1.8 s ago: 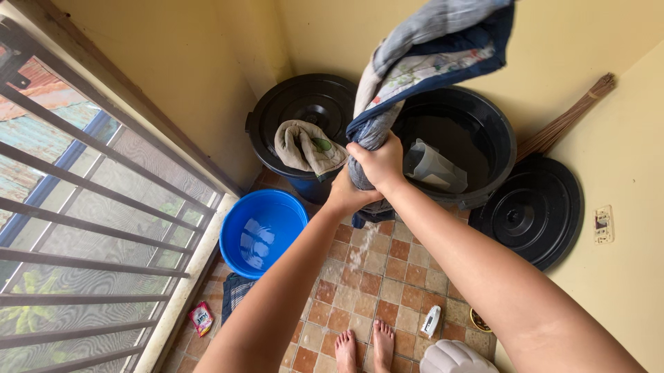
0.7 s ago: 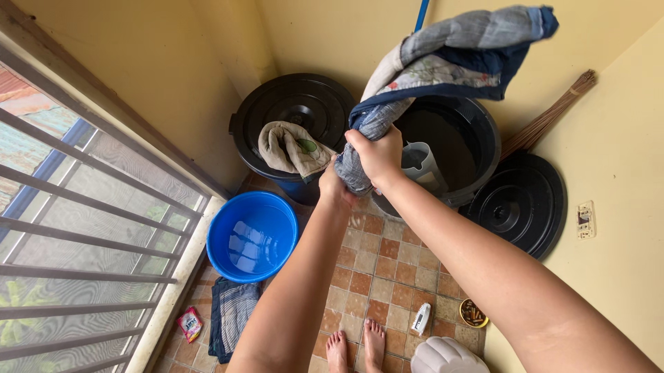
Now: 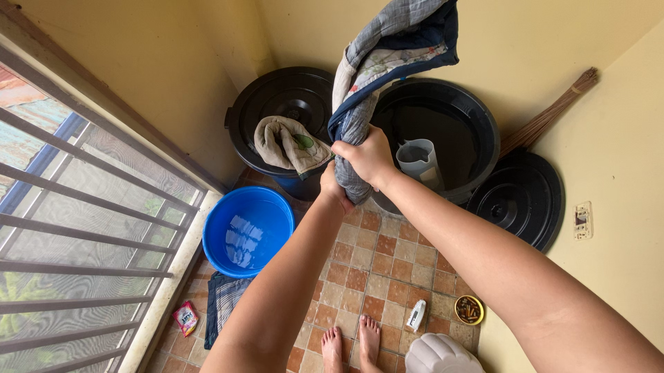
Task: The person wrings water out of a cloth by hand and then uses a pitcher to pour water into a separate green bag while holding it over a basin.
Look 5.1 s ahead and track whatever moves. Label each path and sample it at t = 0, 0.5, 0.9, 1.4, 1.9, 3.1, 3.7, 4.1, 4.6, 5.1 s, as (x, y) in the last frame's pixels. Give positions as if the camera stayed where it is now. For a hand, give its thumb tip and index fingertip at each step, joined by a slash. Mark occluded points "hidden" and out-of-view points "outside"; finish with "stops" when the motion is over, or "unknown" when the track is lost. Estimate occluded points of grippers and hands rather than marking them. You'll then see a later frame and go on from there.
grey and floral cloth with navy trim: (371, 83) (325, 100) (307, 141) (292, 130) (325, 103) stops
green and striped cloth with navy trim: (225, 304) (225, 304) (225, 304) (225, 304) (225, 304) (225, 304) (225, 304) (262, 290) (224, 286) (192, 280)
left hand: (340, 157)/(357, 156) (309, 119)/(321, 133) (291, 108)/(279, 121) (259, 102)/(252, 107) (110, 189)/(109, 186) (230, 321)/(220, 322) (263, 296)/(235, 300) (248, 287)/(244, 288) (222, 283)/(222, 276) (176, 256)/(182, 254)
right hand: (336, 145)/(342, 143) (322, 142)/(340, 126) (318, 131)/(324, 103) (350, 121)/(349, 104) (305, 91)/(296, 89) (238, 256)/(235, 255) (274, 261)/(270, 258) (273, 258)/(269, 257) (245, 238)/(241, 236) (225, 190)/(221, 189)

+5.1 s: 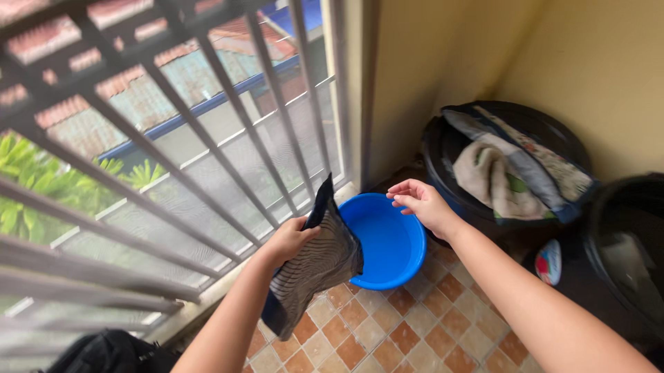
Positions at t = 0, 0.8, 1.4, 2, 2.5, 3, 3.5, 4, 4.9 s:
green and striped cloth with navy trim: (316, 259) outside outside (634, 222) (627, 217) (628, 227) outside outside (591, 329)
clear plastic pitcher: (628, 264) (628, 264) (628, 264) (628, 264) (636, 276) (625, 271) outside outside outside
left hand: (318, 229)/(319, 230) (544, 222)/(534, 230) (542, 228)/(532, 239) (521, 198)/(516, 202) (518, 205)/(513, 207) (521, 219)/(505, 222) (525, 240)/(505, 249) (539, 245)/(502, 255) (511, 275)/(494, 281)
right hand: (397, 197)/(390, 194) outside/(652, 286) (614, 264)/(615, 268) (593, 244)/(605, 249) (556, 245)/(566, 253) (587, 280)/(592, 293) outside outside (660, 314)/outside

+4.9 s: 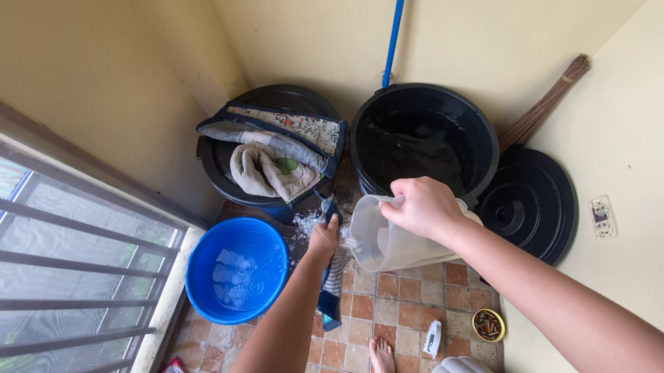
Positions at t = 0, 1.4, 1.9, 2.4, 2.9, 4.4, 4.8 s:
green and striped cloth with navy trim: (332, 264) (352, 259) (366, 244) (346, 218) (360, 224) (351, 201) (348, 203)
clear plastic pitcher: (405, 234) (441, 163) (455, 213) (435, 177) (434, 180) (425, 171) (400, 185)
left hand: (339, 218)/(335, 229) (348, 205)/(339, 207) (337, 193)/(334, 194) (307, 183)/(304, 189) (323, 193)/(320, 199) (351, 161)/(354, 172) (352, 166)/(348, 177)
right hand: (385, 206)/(406, 211) (357, 190)/(362, 175) (363, 248)/(383, 210) (356, 194)/(362, 193) (361, 194)/(369, 192) (403, 191)/(401, 183) (412, 182)/(422, 185)

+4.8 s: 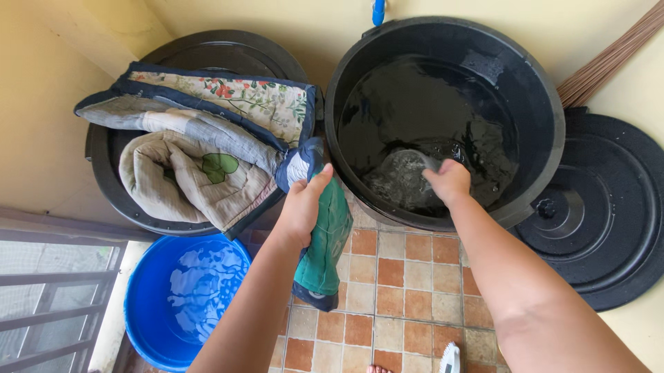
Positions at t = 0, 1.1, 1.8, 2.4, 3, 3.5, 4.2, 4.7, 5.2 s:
green and striped cloth with navy trim: (324, 230) (319, 306) (312, 290) (290, 317) (314, 318) (319, 313) (295, 341) outside outside
clear plastic pitcher: (407, 178) (498, 312) hidden hidden hidden hidden (476, 110) hidden hidden
left hand: (326, 168)/(325, 181) (297, 246)/(327, 258) (277, 225)/(303, 224) (272, 246)/(300, 261) (332, 258)/(307, 221) (343, 263)/(313, 255) (317, 285)/(281, 294) (339, 317)/(258, 314) unknown
right hand: (425, 174)/(440, 179) (464, 177)/(518, 186) (414, 285)/(467, 280) (410, 221)/(454, 217) (330, 253)/(344, 242) (305, 259)/(312, 247) (480, 64)/(506, 76) outside/(288, 217) (271, 255)/(273, 222)

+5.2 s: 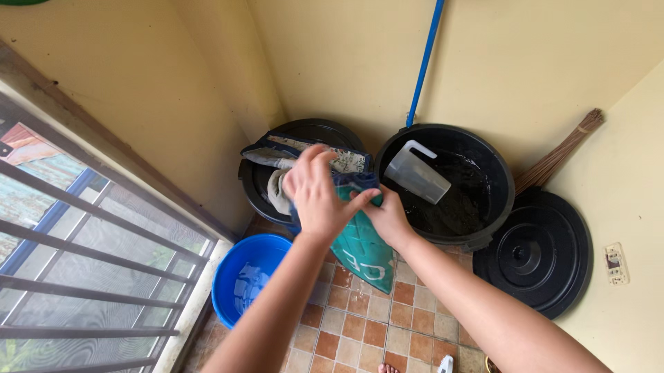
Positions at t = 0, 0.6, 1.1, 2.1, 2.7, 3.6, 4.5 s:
green and striped cloth with navy trim: (359, 236) (364, 233) (365, 228) (343, 248) (353, 261) (376, 173) (330, 159)
left hand: (373, 193)/(333, 159) (374, 211)/(364, 168) (385, 203)/(373, 174) (336, 170)/(336, 160) (360, 201)/(344, 201) (394, 227)/(321, 166) (362, 191)/(349, 171)
right hand: (356, 199)/(356, 192) (399, 166)/(372, 170) (406, 156)/(390, 148) (324, 245)/(328, 228) (324, 261)/(346, 243) (350, 184)/(353, 173) (392, 166)/(373, 204)

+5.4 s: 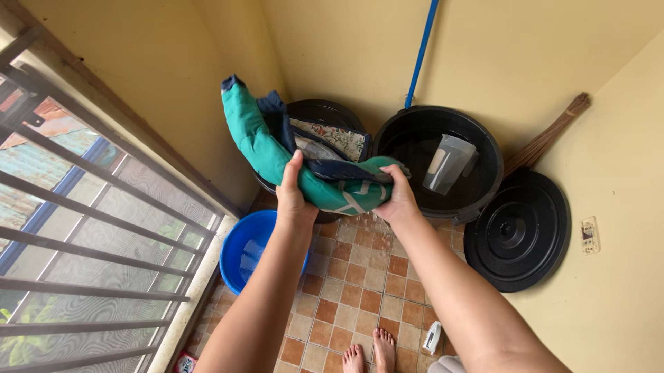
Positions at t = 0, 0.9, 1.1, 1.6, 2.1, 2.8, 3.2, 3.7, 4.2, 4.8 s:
green and striped cloth with navy trim: (306, 174) (348, 157) (358, 160) (368, 172) (340, 138) (346, 126) (325, 153) (325, 132) (385, 168) (394, 196)
left hand: (298, 156)/(302, 147) (354, 166)/(348, 157) (365, 178)/(354, 156) (370, 195)/(357, 165) (348, 160)/(328, 131) (372, 146)/(346, 128) (289, 122)/(282, 129) (335, 157)/(340, 164) (371, 200)/(366, 148) (371, 219)/(374, 176)
right hand: (384, 166)/(374, 168) (355, 228)/(340, 225) (349, 237)/(339, 236) (358, 249)/(339, 245) (368, 236)/(375, 182) (381, 183)/(357, 199) (405, 133)/(419, 137) (310, 255)/(305, 250) (317, 270)/(322, 269) (318, 271)/(318, 263)

